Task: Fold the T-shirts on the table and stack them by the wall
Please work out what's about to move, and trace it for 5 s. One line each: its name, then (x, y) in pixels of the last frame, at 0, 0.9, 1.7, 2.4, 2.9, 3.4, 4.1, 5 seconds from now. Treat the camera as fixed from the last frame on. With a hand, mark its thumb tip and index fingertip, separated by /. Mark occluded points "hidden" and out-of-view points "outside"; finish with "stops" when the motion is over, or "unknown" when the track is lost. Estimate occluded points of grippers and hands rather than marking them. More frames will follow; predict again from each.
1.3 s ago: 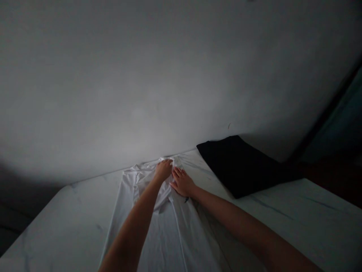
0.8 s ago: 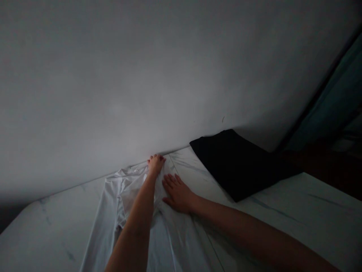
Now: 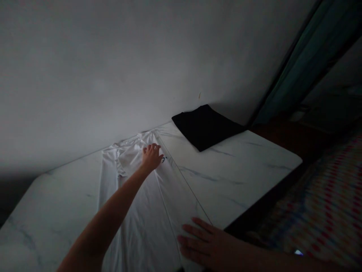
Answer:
white T-shirt: (148, 206) (143, 214) (142, 201) (139, 194) (141, 191) (141, 189) (140, 183) (141, 196)
left hand: (162, 155)/(160, 147) outside (176, 238)/(177, 236) (115, 164)/(115, 164) (123, 157)/(121, 159) (119, 155)/(118, 155) (133, 156)/(126, 149) (140, 173)/(142, 161)
right hand: (205, 271)/(180, 252) (217, 255)/(221, 262) (146, 162)/(145, 162) (141, 165)/(141, 157) (132, 178)/(131, 175) (131, 176)/(132, 177) (136, 148)/(137, 141) (141, 174)/(139, 163)

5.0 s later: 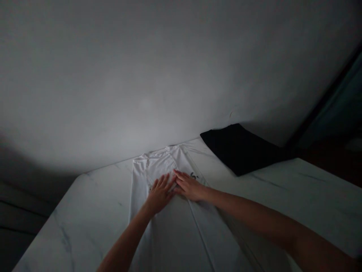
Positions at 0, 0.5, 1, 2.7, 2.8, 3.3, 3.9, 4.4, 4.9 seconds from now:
white T-shirt: (173, 215) (178, 236) (183, 249) (171, 230) (169, 210) (171, 193) (169, 192) (170, 197) (170, 197)
left hand: (172, 189)/(173, 175) outside outside (110, 229)/(109, 229) (121, 185)/(119, 191) (141, 168)/(140, 170) (138, 189)/(132, 184) (135, 231)/(125, 218) (134, 243)/(136, 231)
right hand: (173, 190)/(170, 177) outside outside (216, 168)/(215, 171) (197, 152)/(197, 157) (182, 154)/(182, 156) (187, 165)/(185, 159) (211, 195)/(214, 189) (216, 201)/(214, 195)

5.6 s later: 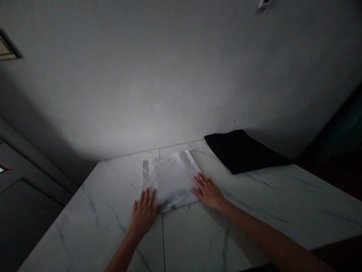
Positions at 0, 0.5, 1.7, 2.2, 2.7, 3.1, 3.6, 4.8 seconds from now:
white T-shirt: (171, 181) (171, 181) (171, 184) (173, 168) (222, 140) (295, 129) (238, 150) (245, 142)
left hand: (160, 202)/(155, 189) (157, 176)/(156, 168) (142, 167)/(142, 169) unknown
right hand: (190, 189)/(193, 176) (180, 167)/(178, 161) (190, 156)/(190, 155) (184, 150)/(184, 151) (262, 116)/(254, 121) (329, 92)/(318, 101) (244, 129)/(245, 131) (264, 164)/(253, 151)

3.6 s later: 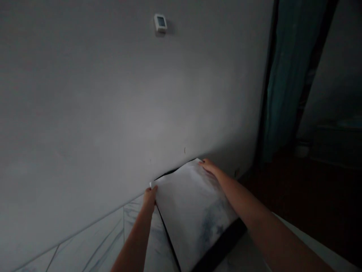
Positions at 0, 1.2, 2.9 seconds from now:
left hand: (159, 183)/(158, 187) (197, 258)/(199, 226) (195, 220)/(193, 204)
right hand: (197, 162)/(199, 164) (233, 233)/(212, 210) (194, 204)/(191, 190)

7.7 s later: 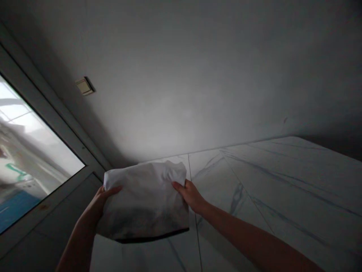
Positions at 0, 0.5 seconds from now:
white T-shirt: (146, 200) (136, 231)
folded black T-shirt: (152, 238) (139, 187)
right hand: (172, 185)/(171, 185) (163, 198)/(167, 190)

